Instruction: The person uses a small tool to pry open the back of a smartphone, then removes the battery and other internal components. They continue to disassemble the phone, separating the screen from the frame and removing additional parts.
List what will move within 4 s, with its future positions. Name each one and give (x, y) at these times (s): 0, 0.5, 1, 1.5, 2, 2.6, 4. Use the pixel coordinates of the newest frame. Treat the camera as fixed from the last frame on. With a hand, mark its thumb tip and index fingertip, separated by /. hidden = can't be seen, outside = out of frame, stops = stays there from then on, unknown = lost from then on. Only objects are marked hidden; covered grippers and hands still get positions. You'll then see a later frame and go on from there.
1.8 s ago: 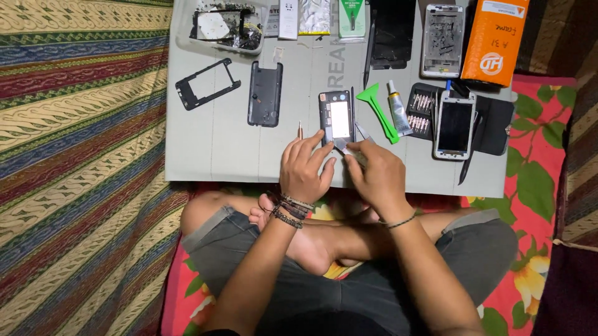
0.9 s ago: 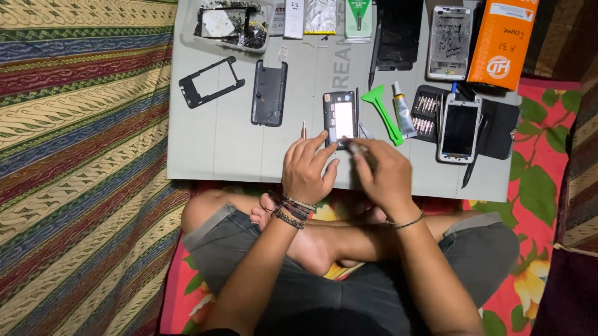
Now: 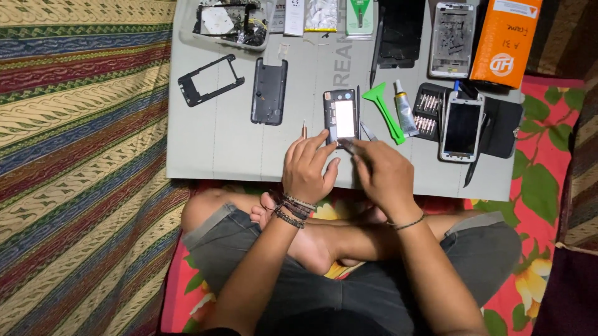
black smartphone with back cover off: (341, 118) (341, 118) (341, 118) (344, 119) (341, 121) (340, 134) (327, 164)
flat metal pry tool: (355, 152) (370, 148) (389, 157) (395, 157) (396, 158) (422, 157) (382, 170)
left hand: (339, 157)/(335, 143) (339, 156)/(334, 143) (344, 162)/(335, 136) (339, 157)/(344, 84) (337, 152)/(339, 75) (321, 141)/(327, 143) (314, 168)/(305, 144)
right hand: (356, 159)/(352, 146) (365, 153)/(368, 140) (392, 149)/(396, 149) (392, 151)/(398, 155) (395, 152)/(396, 156) (432, 155)/(437, 158) (378, 165)/(362, 146)

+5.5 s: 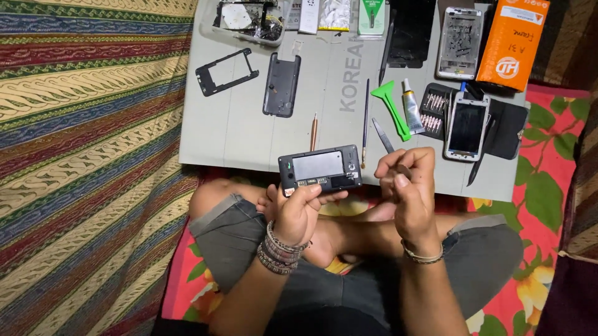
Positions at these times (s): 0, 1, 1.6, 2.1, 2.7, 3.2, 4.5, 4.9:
black smartphone with back cover off: (320, 171) (326, 162) (323, 161) (324, 158) (321, 157) (320, 156) (310, 156) (313, 154)
flat metal pry tool: (400, 172) (373, 168) (370, 171) (372, 167) (370, 164) (365, 164) (369, 156) (352, 166)
left hand: (319, 182)/(306, 175) (335, 173)/(328, 173) (324, 169)/(325, 176) (324, 167)/(326, 169) (319, 167)/(319, 163) (315, 165)/(316, 160) (313, 167)/(302, 158) (313, 165)/(303, 156)
right hand: (401, 174)/(406, 169) (367, 168)/(362, 154) (364, 170)/(357, 157) (366, 169)/(360, 155) (365, 165)/(358, 150) (361, 167)/(354, 152) (374, 156)/(364, 145) (355, 164)/(343, 155)

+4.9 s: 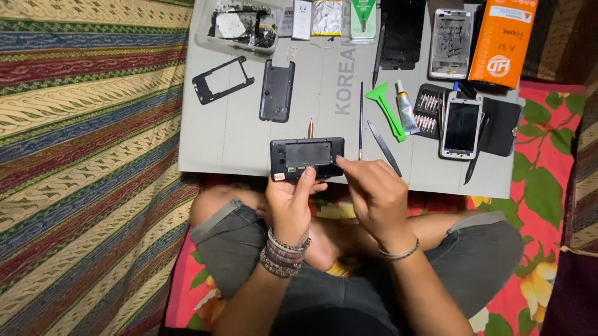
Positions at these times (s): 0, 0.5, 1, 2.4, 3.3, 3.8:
black smartphone with back cover off: (307, 159) (312, 157) (313, 157) (305, 170) (312, 179) (312, 179)
flat metal pry tool: (346, 169) (362, 164) (368, 166) (352, 185) stops
left hand: (308, 170)/(298, 161) (312, 167)/(302, 159) (314, 167)/(305, 157) (331, 180)/(332, 176) (344, 191)/(335, 177) (344, 186)/(333, 174)
right hand: (349, 167)/(336, 159) (361, 161)/(350, 151) (362, 168)/(364, 154) (349, 186)/(345, 170) stops

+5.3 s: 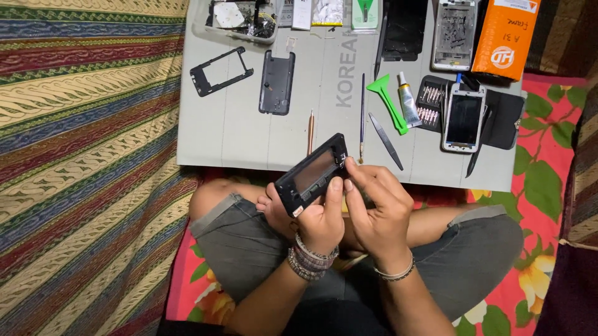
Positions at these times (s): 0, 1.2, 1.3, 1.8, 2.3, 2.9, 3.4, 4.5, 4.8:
black smartphone with back cover off: (312, 174) (303, 167) (304, 168) (315, 177) (316, 179) (304, 161) (304, 167) stops
left hand: (338, 180)/(332, 167) (331, 170)/(330, 162) (330, 173)/(331, 168) (337, 179)/(313, 171) (334, 185)/(286, 176) (330, 173)/(327, 160) (331, 176)/(324, 162) (331, 180)/(327, 170) (327, 184)/(315, 170)
right hand: (347, 179)/(343, 162) (342, 178)/(341, 160) (343, 178)/(340, 161) (347, 178)/(343, 163) (346, 176)/(345, 162) (352, 172)/(353, 151) (347, 180)/(347, 163) (345, 179)/(342, 161) (345, 177)/(341, 160)

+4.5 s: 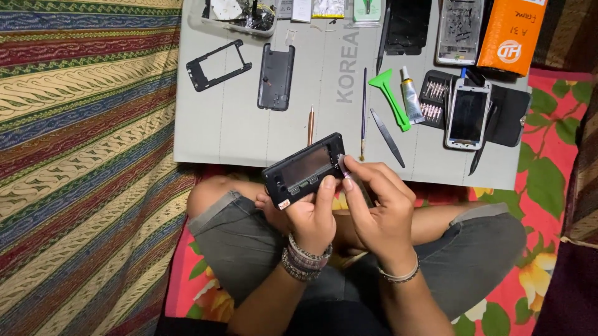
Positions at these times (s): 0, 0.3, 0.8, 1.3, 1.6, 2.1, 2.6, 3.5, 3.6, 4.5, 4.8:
black smartphone with back cover off: (304, 170) (304, 169) (302, 169) (295, 167) (298, 172) (306, 175) (307, 175) (302, 159) (301, 158) (308, 158) (307, 156)
flat metal pry tool: (355, 181) (354, 180) (351, 179) (348, 179) (347, 179) (350, 179) (346, 177) (362, 161) (366, 151) (370, 156) (359, 167)
left hand: (332, 179)/(328, 168) (328, 183)/(315, 169) (334, 181)/(314, 163) (321, 177)/(317, 163) (320, 180)/(292, 167) (327, 178)/(281, 174) (328, 167)/(268, 172) (324, 167)/(322, 157) (325, 167)/(323, 156) (323, 173)/(326, 167) (325, 173)/(325, 167)
right hand: (347, 178)/(344, 160) (347, 176)/(342, 159) (343, 176)/(339, 160) (341, 179)/(335, 161) (342, 178)/(335, 162) (347, 173)/(337, 157) (342, 172)/(335, 156) (355, 159)/(355, 136) (362, 149)/(361, 130) (365, 159)/(361, 147) (355, 167)/(347, 156)

